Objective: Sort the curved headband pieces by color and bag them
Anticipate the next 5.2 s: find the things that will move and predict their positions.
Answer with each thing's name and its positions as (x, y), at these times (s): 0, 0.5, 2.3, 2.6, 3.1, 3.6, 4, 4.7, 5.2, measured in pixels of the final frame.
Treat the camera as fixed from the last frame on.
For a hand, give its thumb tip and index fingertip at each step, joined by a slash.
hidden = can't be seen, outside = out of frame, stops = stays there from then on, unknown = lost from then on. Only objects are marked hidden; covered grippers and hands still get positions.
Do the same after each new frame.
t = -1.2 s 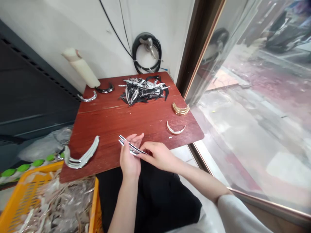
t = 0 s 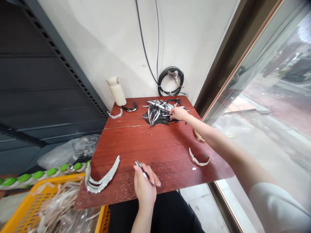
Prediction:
bunch of black and silver headband pieces: (143, 171) (145, 171) (152, 166) (152, 167) (154, 166) (154, 167) stops
curved black and silver headband piece: hidden hidden hidden hidden hidden hidden (165, 128) (154, 163) (160, 155)
left hand: (136, 165)/(146, 172) (138, 165)/(149, 172) (150, 162)/(150, 165) (149, 162)/(150, 166) (153, 161)/(152, 164) (153, 162)/(152, 165) (153, 162)/(152, 164) (150, 165)/(151, 167) (151, 164)/(153, 167)
right hand: (171, 117)/(170, 115) (170, 112)/(169, 110) (235, 147)/(241, 145) (199, 156)/(196, 155) (172, 117)/(171, 115) (167, 118)/(166, 116) (164, 128)/(165, 132) (154, 164)/(157, 168) (154, 162)/(156, 158)

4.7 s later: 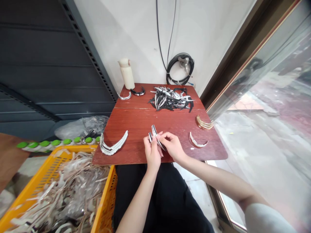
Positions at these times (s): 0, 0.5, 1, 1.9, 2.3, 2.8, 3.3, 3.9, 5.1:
bunch of black and silver headband pieces: (155, 138) (156, 140) (157, 139) (166, 144) (165, 143) (164, 141) (161, 140) (161, 141) (156, 149)
curved black and silver headband piece: (158, 137) (164, 131) (185, 134) (178, 140) (196, 150) (198, 177) (167, 140) hidden hidden
left hand: (155, 137)/(155, 140) (156, 137)/(156, 141) (156, 137)/(157, 142) (166, 143)/(165, 145) (165, 142)/(165, 145) (162, 139)/(161, 144) (159, 138)/(159, 142) (161, 138)/(161, 143) (148, 137)/(154, 142)
right hand: (158, 136)/(160, 141) (158, 135)/(160, 134) (176, 136)/(177, 140) (168, 138)/(168, 141) (189, 152)/(189, 155) (202, 177)/(194, 174) (168, 135)/(167, 132) (162, 136)/(161, 135) (160, 112)/(159, 113)

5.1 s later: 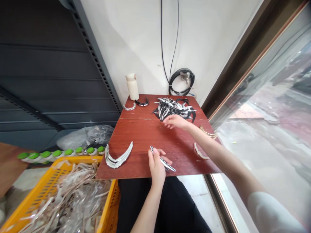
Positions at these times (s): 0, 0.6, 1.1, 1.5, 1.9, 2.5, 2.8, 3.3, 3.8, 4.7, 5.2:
bunch of black and silver headband pieces: (163, 161) (154, 153) (155, 154) (156, 150) (163, 157) (164, 156) (164, 154) (164, 152) (164, 150) (166, 156) (165, 155)
curved black and silver headband piece: hidden hidden (166, 117) (168, 154) hidden hidden hidden hidden hidden hidden hidden
curved black and silver headband piece: hidden hidden hidden hidden hidden (169, 105) (166, 120) (167, 146) (171, 152) hidden hidden
left hand: (155, 149)/(160, 154) (155, 148)/(158, 156) (159, 149)/(160, 158) (159, 148)/(163, 148) (159, 149)/(163, 156) (160, 149)/(164, 155) (161, 149)/(164, 153) (164, 148)/(165, 154) (166, 149)/(166, 155) (163, 149)/(164, 154) (162, 149)/(163, 154)
right hand: (165, 123)/(164, 124) (161, 115)/(164, 112) (163, 114)/(164, 116) (163, 151)/(167, 155) (167, 115)/(165, 116) (168, 104)/(169, 102) (169, 120)/(166, 118) (169, 153)/(168, 152) (171, 152)/(170, 154) (173, 131)/(173, 129) (227, 195)/(221, 191)

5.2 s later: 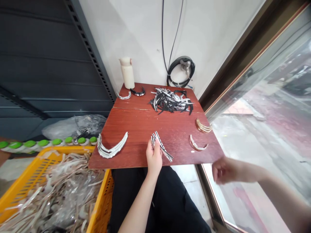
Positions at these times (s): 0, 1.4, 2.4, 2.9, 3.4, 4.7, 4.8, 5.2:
bunch of black and silver headband pieces: (161, 146) (150, 148) (153, 142) (155, 142) stops
curved black and silver headband piece: hidden hidden hidden hidden (172, 109) (164, 137) (164, 142) (163, 141)
left hand: (158, 139)/(159, 145) (150, 137)/(151, 147) (157, 138)/(156, 138) (159, 139)/(157, 144) stops

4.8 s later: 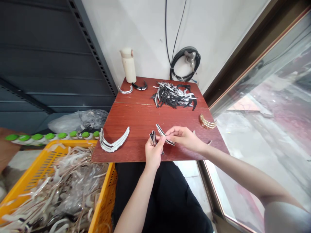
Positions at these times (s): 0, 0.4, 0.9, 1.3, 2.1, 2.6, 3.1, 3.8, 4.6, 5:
bunch of black and silver headband pieces: (156, 137) (157, 136) (152, 144) (151, 144) (151, 143) (150, 141) (154, 140) (155, 140) (159, 139) (162, 140)
curved black and silver headband piece: hidden hidden hidden hidden hidden hidden (156, 98) (167, 111) hidden hidden
left hand: (164, 136)/(160, 141) (162, 135)/(159, 139) (149, 133)/(151, 142) (149, 133)/(152, 146) (151, 133)/(154, 146) (150, 134)/(153, 143) (152, 134)/(156, 134) (154, 134)/(158, 135) (160, 134)/(163, 132) (164, 134)/(164, 133)
right hand: (167, 139)/(167, 138) (168, 138)/(163, 135) (156, 135)/(155, 136) (161, 98)/(164, 99) (172, 97)/(170, 94) (159, 141)/(150, 136) (153, 101)/(158, 101) (167, 114)/(168, 117) (168, 143)/(170, 143) (168, 143)/(166, 146)

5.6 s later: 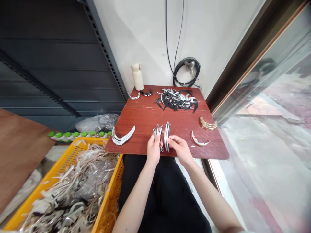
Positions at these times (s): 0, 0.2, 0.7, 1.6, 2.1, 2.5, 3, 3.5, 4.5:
bunch of black and silver headband pieces: (161, 137) (161, 139) (161, 139) (136, 158) (121, 197) (120, 189) (119, 177) (118, 177) (138, 172)
clear plastic bag: hidden hidden hidden hidden (71, 180) (71, 180) (71, 180) (85, 173) (68, 222)
left hand: (159, 134)/(161, 131) (158, 134)/(160, 134) (158, 136)/(159, 139) (138, 156)/(145, 158) (116, 181)/(127, 176) (115, 176)/(125, 172) (102, 168)/(105, 166) (92, 175)/(87, 177) (106, 202)/(107, 198)
right hand: (167, 139)/(166, 141) (166, 142)/(164, 144) (164, 146)/(163, 146) (145, 168)/(145, 169) (114, 198)/(111, 193) (111, 197)/(112, 189) (116, 183)/(119, 186) (116, 183)/(120, 186) (130, 180)/(131, 179)

